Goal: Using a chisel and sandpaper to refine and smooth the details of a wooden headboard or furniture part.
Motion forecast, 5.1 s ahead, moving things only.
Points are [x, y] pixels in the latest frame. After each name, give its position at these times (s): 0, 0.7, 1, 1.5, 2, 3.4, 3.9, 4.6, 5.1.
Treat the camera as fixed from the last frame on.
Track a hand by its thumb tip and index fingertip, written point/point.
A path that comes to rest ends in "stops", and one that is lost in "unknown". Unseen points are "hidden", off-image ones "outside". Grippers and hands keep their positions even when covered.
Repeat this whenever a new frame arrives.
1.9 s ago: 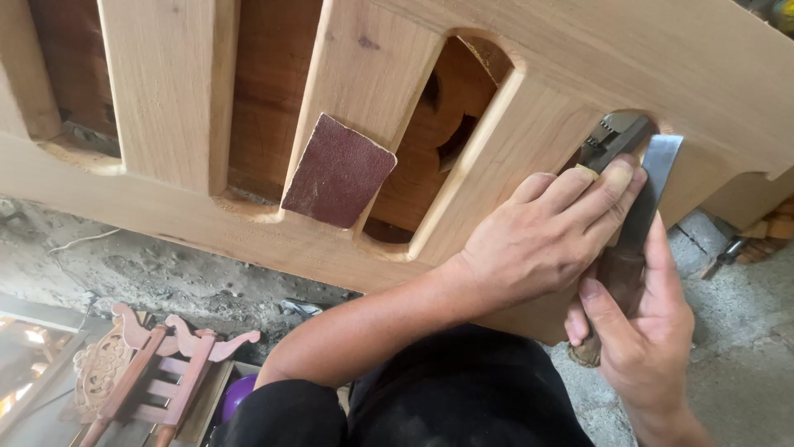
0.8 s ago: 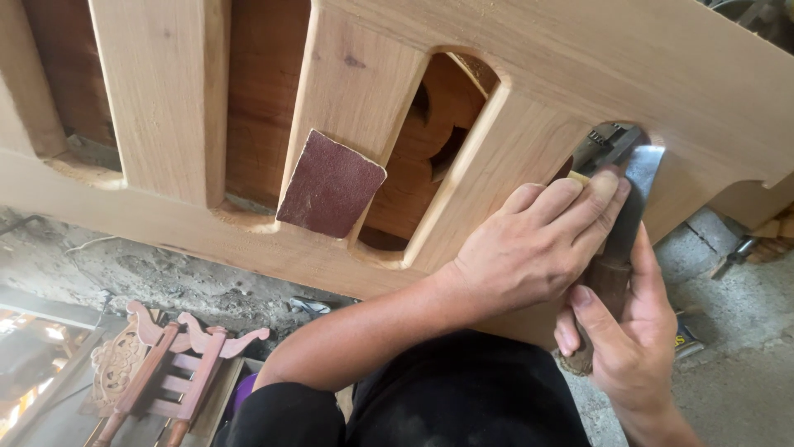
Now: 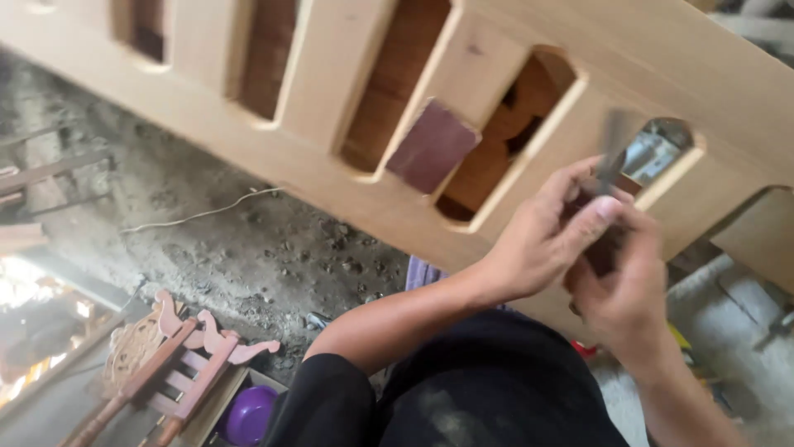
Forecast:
wood-handled chisel: [602, 205] outside outside outside outside outside outside outside outside
maroon sandpaper piece: [433, 147] [652, 257] [719, 256] [747, 237] [744, 200] [736, 257] [768, 197] [764, 198] [755, 252]
slotted wooden headboard panel: [329, 81] [329, 81] [262, 40] [293, 58] [312, 34] [318, 33] [317, 40] [311, 27] [285, 27]
left hand: [606, 210]/[608, 163] outside outside outside outside outside outside outside outside
right hand: [572, 252]/[608, 203] [637, 236]/[646, 225] [714, 222]/[754, 232] [736, 219]/[767, 233] [750, 179]/[765, 205] [744, 210]/[773, 215] [760, 159]/[775, 172] [761, 160]/[782, 180] [770, 191]/outside

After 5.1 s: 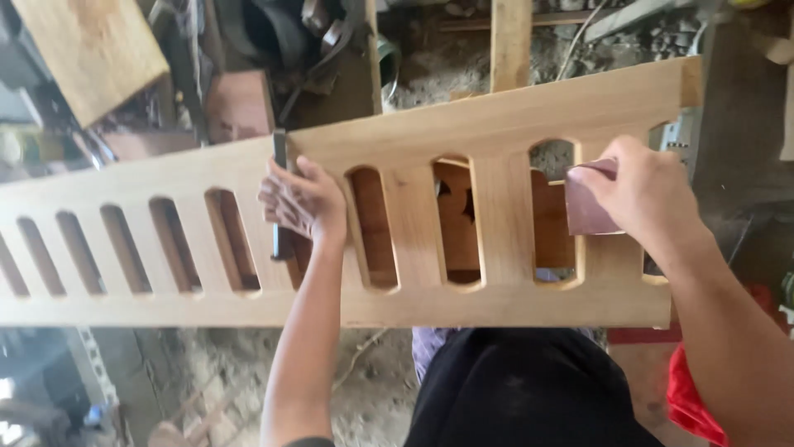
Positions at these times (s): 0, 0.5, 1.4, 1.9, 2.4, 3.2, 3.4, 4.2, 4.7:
wood-handled chisel: [282, 195] [278, 189] [331, 166] [341, 168] [349, 178] [348, 172] stops
maroon sandpaper piece: [593, 199] [594, 191] [619, 243] [627, 248] [615, 189] [620, 178] [641, 203] [623, 184] [611, 165]
left hand: [303, 159]/[268, 159] [305, 154]/[268, 153] [348, 130]/[340, 124] [362, 122]/[355, 135] [378, 138]/[368, 145] [376, 136]/[368, 137] stops
right hand: [568, 161]/[599, 157] [574, 166]/[598, 160] [617, 232]/[644, 227] [619, 242]/[642, 241] [590, 156]/[619, 153] [599, 160]/[619, 154] [611, 178]/[641, 173] [599, 149]/[629, 150] [594, 148]/[605, 145]

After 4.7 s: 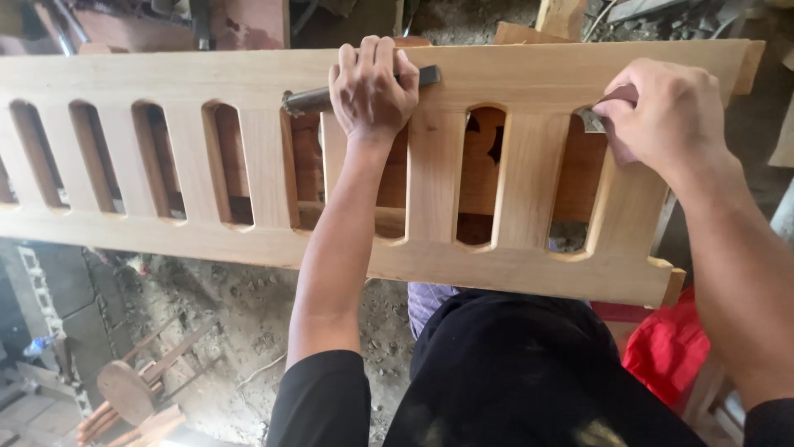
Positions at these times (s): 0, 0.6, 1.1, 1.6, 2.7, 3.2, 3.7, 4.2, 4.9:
wood-handled chisel: [361, 89] [362, 91] [364, 95] [388, 308] [594, 276] [581, 259] [650, 214] [607, 184] [590, 180]
maroon sandpaper piece: [623, 124] [633, 171] [695, 229] [518, 239] [419, 219] stops
slotted wooden headboard panel: [267, 164] [266, 163] [273, 159] [250, 159] stops
left hand: [399, 53]/[388, 55] [397, 56]/[388, 58] [411, 93]/[406, 68] [385, 280]/[384, 284] [582, 246]/[549, 195] [545, 193]/[530, 163] [602, 160]/[581, 109] [579, 178]/[574, 119] [565, 181]/[566, 118]
right hand: [612, 103]/[623, 101] [618, 138]/[642, 136] [703, 208]/[714, 204] [530, 235]/[529, 218] [583, 300]/[584, 248] [576, 287]/[568, 231] [638, 240]/[651, 177] [598, 206]/[609, 146] [569, 202]/[597, 142]

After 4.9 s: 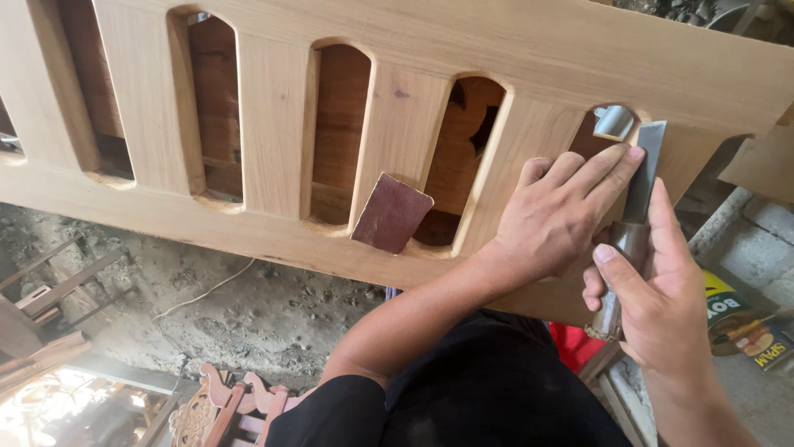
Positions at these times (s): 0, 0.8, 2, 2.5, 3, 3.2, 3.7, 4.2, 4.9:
wood-handled chisel: [633, 228] [643, 230] [593, 237] [575, 224] [581, 225] [585, 227] [602, 218] [593, 232] [614, 235]
left hand: [601, 218]/[635, 147] [599, 216]/[626, 146] [550, 213]/[585, 155] [557, 217]/[580, 147] [556, 224]/[580, 146] [552, 212]/[579, 146] [554, 199]/[572, 141] [554, 216]/[588, 153] [546, 214]/[582, 159]
right hand: [603, 252]/[652, 178] [621, 265]/[646, 185] [574, 263]/[608, 190] [548, 244]/[597, 176] [555, 250]/[598, 178] [558, 252]/[598, 177] [582, 260]/[603, 175] [577, 256]/[607, 187] [612, 259]/[608, 194]

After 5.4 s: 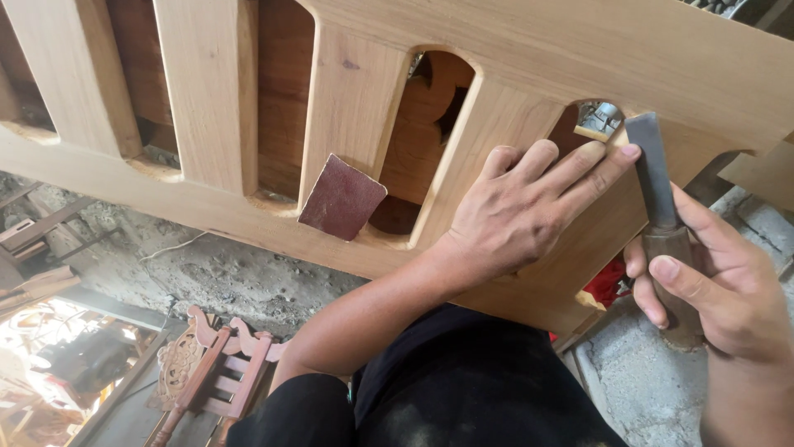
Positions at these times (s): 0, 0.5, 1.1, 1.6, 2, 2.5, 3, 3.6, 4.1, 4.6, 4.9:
wood-handled chisel: [665, 230] [668, 218] [440, 251] [84, 120] [85, 98] [94, 100] [99, 90] [84, 91] stops
maroon sandpaper piece: [341, 197] [341, 197] [341, 197] [433, 202] [562, 208] [570, 214] [578, 163] [587, 174] [568, 204] [591, 158] [595, 173]
left hand: [569, 203]/[628, 144] [560, 194]/[614, 132] [396, 218]/[407, 197] [94, 53]/[59, 4] [99, 30]/outside [118, 39]/[99, 17] [130, 33]/[124, 21] [109, 32]/outside [113, 25]/outside [120, 25]/outside [119, 24]/outside
right hand: [661, 263]/[647, 188] [659, 250]/[645, 173] [443, 290]/[436, 220] [456, 184]/[468, 156] [576, 154]/[607, 151] [589, 151]/[626, 141] [585, 110]/[614, 105] [591, 113]/[617, 110] [590, 147]/[613, 153] [624, 93]/[638, 98] [618, 112]/[642, 121]

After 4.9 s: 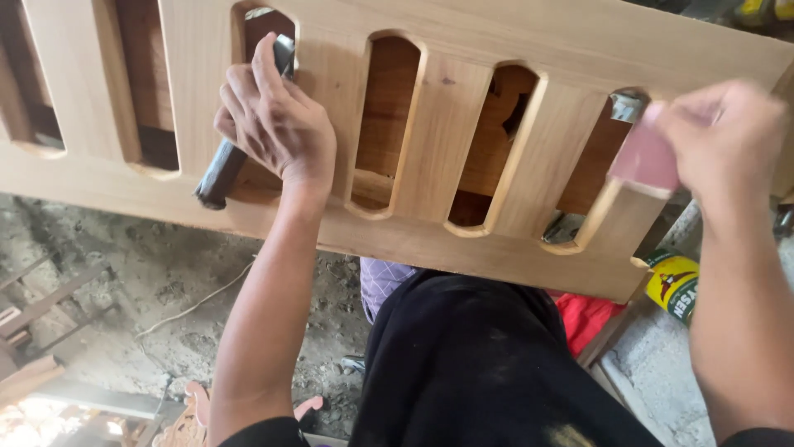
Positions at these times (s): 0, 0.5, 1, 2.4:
wood-handled chisel: [248, 123] [251, 121] [342, 2] outside
maroon sandpaper piece: [651, 151] [699, 147] [670, 187] [663, 186]
slotted wooden headboard panel: [201, 99] [201, 99] [241, 110] [299, 76]
left hand: [280, 76]/[266, 36] [283, 73]/[269, 30] outside outside
right hand: [654, 110]/[673, 114] [722, 129]/[748, 119] [657, 179]/[691, 155] [654, 163]/[674, 165]

